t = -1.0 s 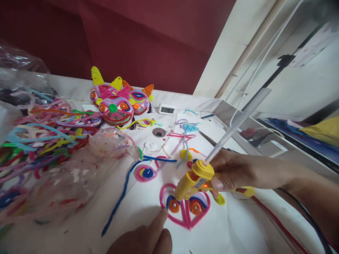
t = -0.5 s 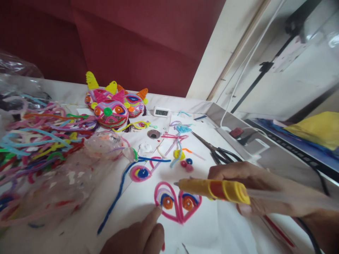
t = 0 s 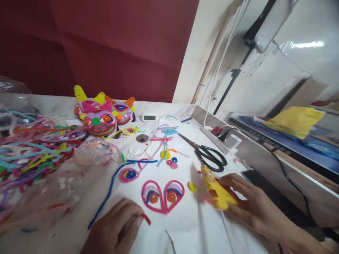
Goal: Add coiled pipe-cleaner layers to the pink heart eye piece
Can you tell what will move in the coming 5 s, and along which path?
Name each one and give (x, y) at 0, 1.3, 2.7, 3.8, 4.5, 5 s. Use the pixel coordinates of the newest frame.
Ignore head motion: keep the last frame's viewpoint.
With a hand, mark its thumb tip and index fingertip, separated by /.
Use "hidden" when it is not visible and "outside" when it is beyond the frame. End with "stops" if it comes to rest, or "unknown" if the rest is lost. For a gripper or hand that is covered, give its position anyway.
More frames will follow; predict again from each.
yellow hot glue gun: (216, 190) (204, 178) stops
short red pipe cleaner: (146, 219) (159, 189) (148, 186) (149, 191) (153, 189) (152, 189)
left hand: (142, 216)/(144, 224) (155, 195)/(150, 210) (143, 195)/(148, 201) stops
right hand: (225, 201)/(215, 186) (163, 192)/(161, 195) (158, 188)/(158, 196) (158, 195)/(155, 198) (167, 194)/(162, 197) (168, 196)/(161, 197)

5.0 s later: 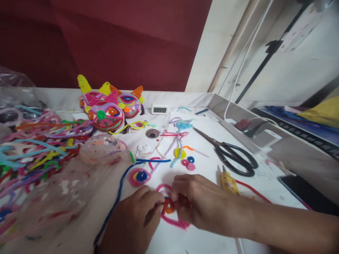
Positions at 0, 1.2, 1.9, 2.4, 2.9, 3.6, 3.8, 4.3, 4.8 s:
left hand: (157, 203)/(162, 210) (157, 203)/(164, 207) (159, 204)/(168, 203) (159, 206)/(164, 208) (158, 207)/(165, 211) (160, 206)/(163, 213) (158, 203)/(162, 211) (157, 218)/(166, 215) (154, 225)/(165, 214)
right hand: (185, 205)/(177, 208) (182, 216)/(184, 223) (183, 214)/(185, 218) (186, 223)/(187, 219) (184, 219)/(194, 222) (182, 217)/(192, 226) (191, 224)/(197, 226) (190, 220)/(196, 223) (191, 219)/(194, 223)

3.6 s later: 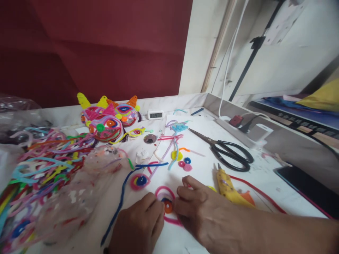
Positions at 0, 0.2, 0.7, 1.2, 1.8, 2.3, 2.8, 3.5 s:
yellow hot glue gun: (229, 190) (229, 190) (229, 190) (229, 190) (229, 190) (229, 190) (229, 190) (232, 199)
left hand: (159, 207)/(163, 213) (158, 205)/(162, 212) (156, 219)/(165, 215) (153, 225)/(165, 214) (155, 231)/(164, 215) (157, 233)/(166, 216) (158, 235)/(167, 217) (157, 228)/(164, 211)
right hand: (181, 216)/(190, 223) (190, 222)/(194, 223) (188, 218)/(193, 221) (188, 218)/(191, 220) (187, 223)/(195, 225) (185, 224)/(189, 223) (188, 216)/(183, 217) (251, 199)/(236, 198)

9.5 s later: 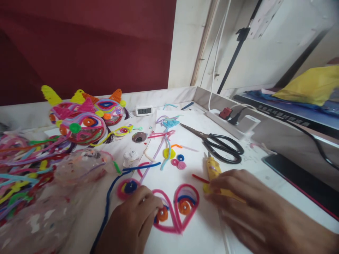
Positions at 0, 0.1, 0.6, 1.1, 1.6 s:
left hand: (155, 208)/(165, 213) (155, 208)/(165, 213) (154, 208)/(162, 217) (155, 206)/(160, 217) (152, 215)/(160, 218)

